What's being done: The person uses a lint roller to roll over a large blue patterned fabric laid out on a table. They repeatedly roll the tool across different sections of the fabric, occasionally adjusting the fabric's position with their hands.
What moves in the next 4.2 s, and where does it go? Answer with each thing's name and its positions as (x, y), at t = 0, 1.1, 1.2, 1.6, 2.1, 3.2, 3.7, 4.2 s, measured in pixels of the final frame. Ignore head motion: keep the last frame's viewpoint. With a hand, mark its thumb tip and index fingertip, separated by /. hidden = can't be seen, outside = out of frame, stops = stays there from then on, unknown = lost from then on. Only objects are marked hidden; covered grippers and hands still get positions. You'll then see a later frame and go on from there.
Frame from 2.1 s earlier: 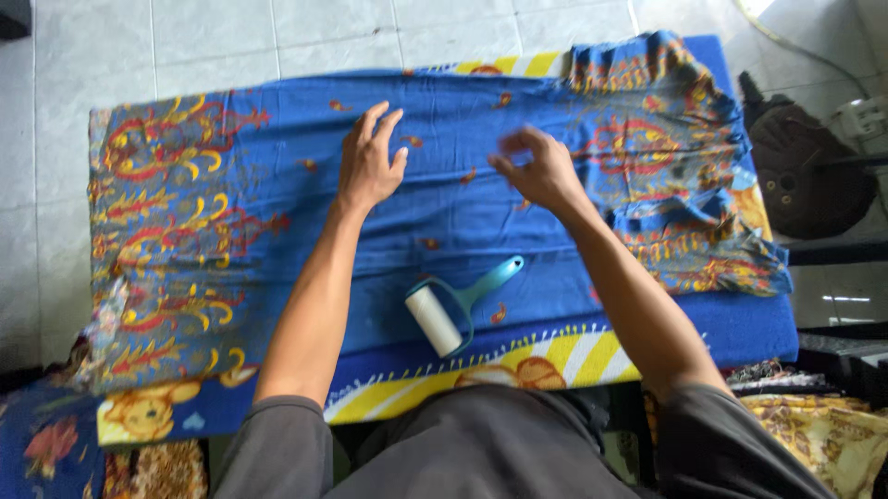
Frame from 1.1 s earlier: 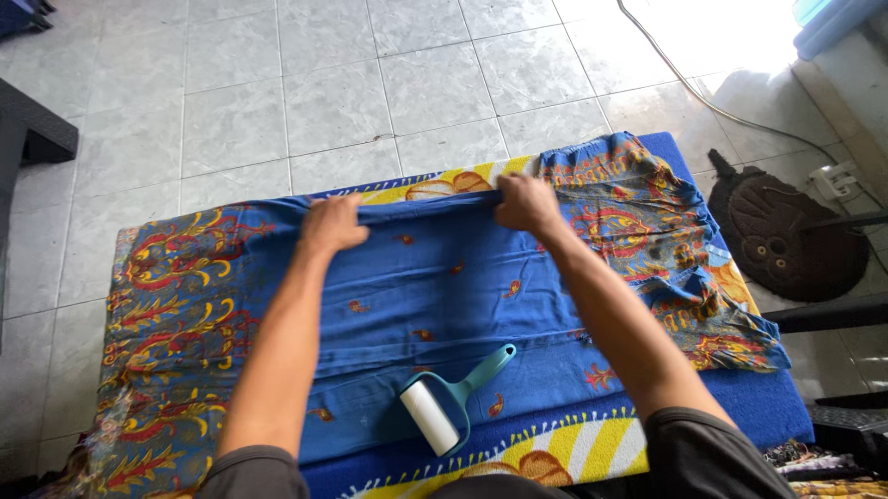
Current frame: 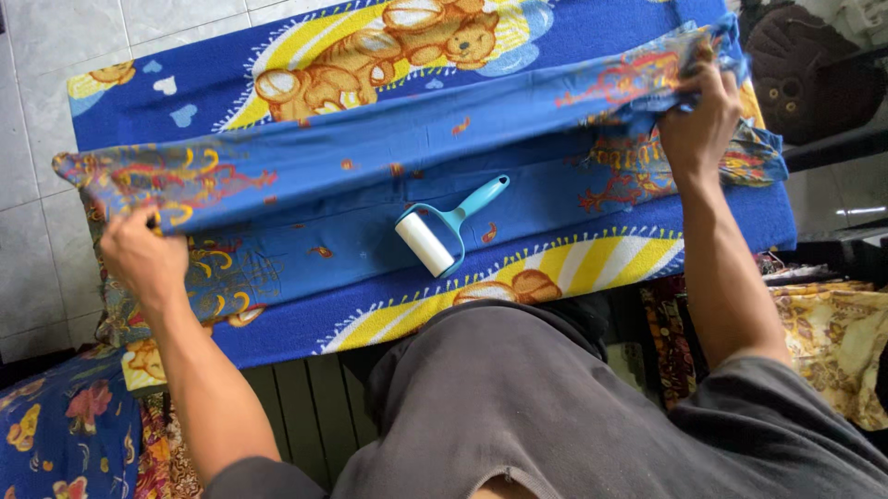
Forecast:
blue garment with red and yellow pattern: (423, 177) (433, 165) (437, 166) (430, 167) (453, 154) (457, 156) (457, 151) (466, 160)
teal lint roller: (441, 230) (441, 230) (441, 230) (455, 233) (351, 252) (355, 252) (307, 236) (305, 239)
left hand: (165, 226)/(157, 209) (172, 289)/(147, 273) (172, 293)/(150, 276) (138, 306)/(106, 308) (110, 257)/(99, 269) (123, 299)/(97, 316) (81, 201)/(66, 208) (44, 241)/(22, 251)
right hand: (677, 102)/(683, 92) (585, 162)/(575, 132) (538, 197)/(520, 166) (480, 228)/(463, 210) (373, 232)/(357, 222) (380, 237)/(366, 224) (338, 232)/(341, 209) (341, 235)/(344, 210)

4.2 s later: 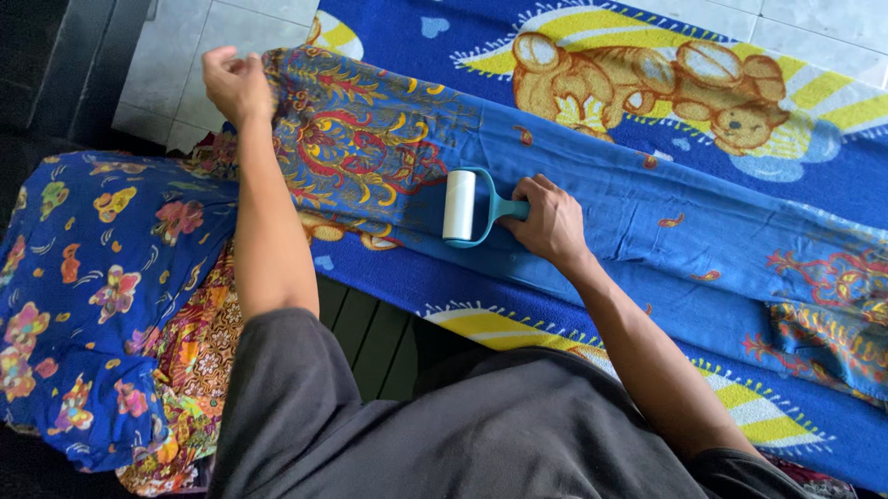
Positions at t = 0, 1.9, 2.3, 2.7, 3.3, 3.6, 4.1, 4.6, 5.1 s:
blue garment with red and yellow pattern: (620, 222) (624, 226) (625, 234) (629, 244) (629, 215) (629, 219) (624, 218) (622, 211) (617, 221)
teal lint roller: (481, 207) (677, 119) stops
left hand: (253, 54)/(233, 50) (379, 37)/(369, 27) (333, 155)/(329, 127) (306, 185)/(305, 171) (354, 41)/(340, 27) (353, 76)/(324, 63) (289, 97)/(276, 96) (327, 32)/(311, 29) (286, 154)/(271, 129)
right hand: (499, 220)/(518, 201) (549, 138)/(564, 115) (496, 187)/(504, 166) (505, 206)/(506, 192) (534, 122)/(546, 122) (530, 131)/(544, 119) (479, 187)/(487, 168) (525, 130)/(538, 110) (497, 171)/(508, 144)

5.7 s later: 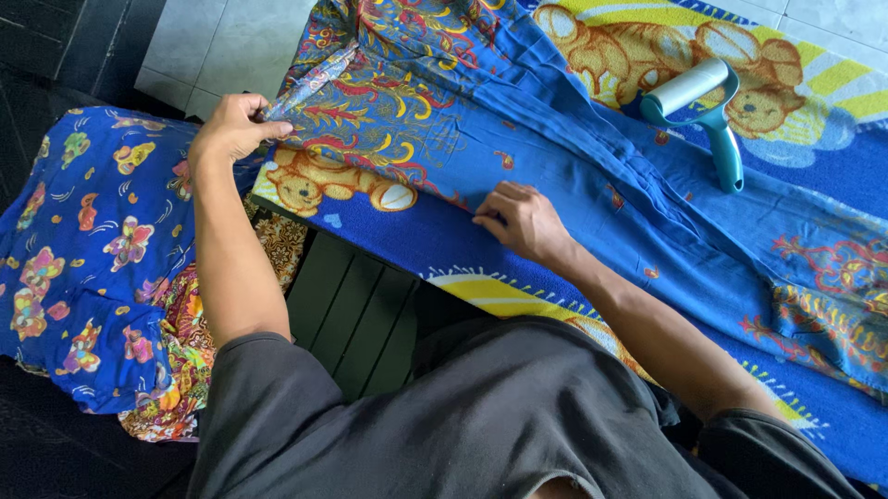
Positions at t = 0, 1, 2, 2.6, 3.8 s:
blue garment with red and yellow pattern: (635, 211) (604, 202) (602, 184) (635, 209) (637, 200)
left hand: (289, 129)/(275, 120) (273, 115)/(249, 119) (432, 143)/(411, 99) (596, 237)/(607, 215) (436, 174)/(423, 162)
right hand: (478, 222)/(484, 215) (473, 212)/(468, 166) (506, 208)/(501, 168) (775, 311)/(787, 304) (607, 272)/(610, 233)

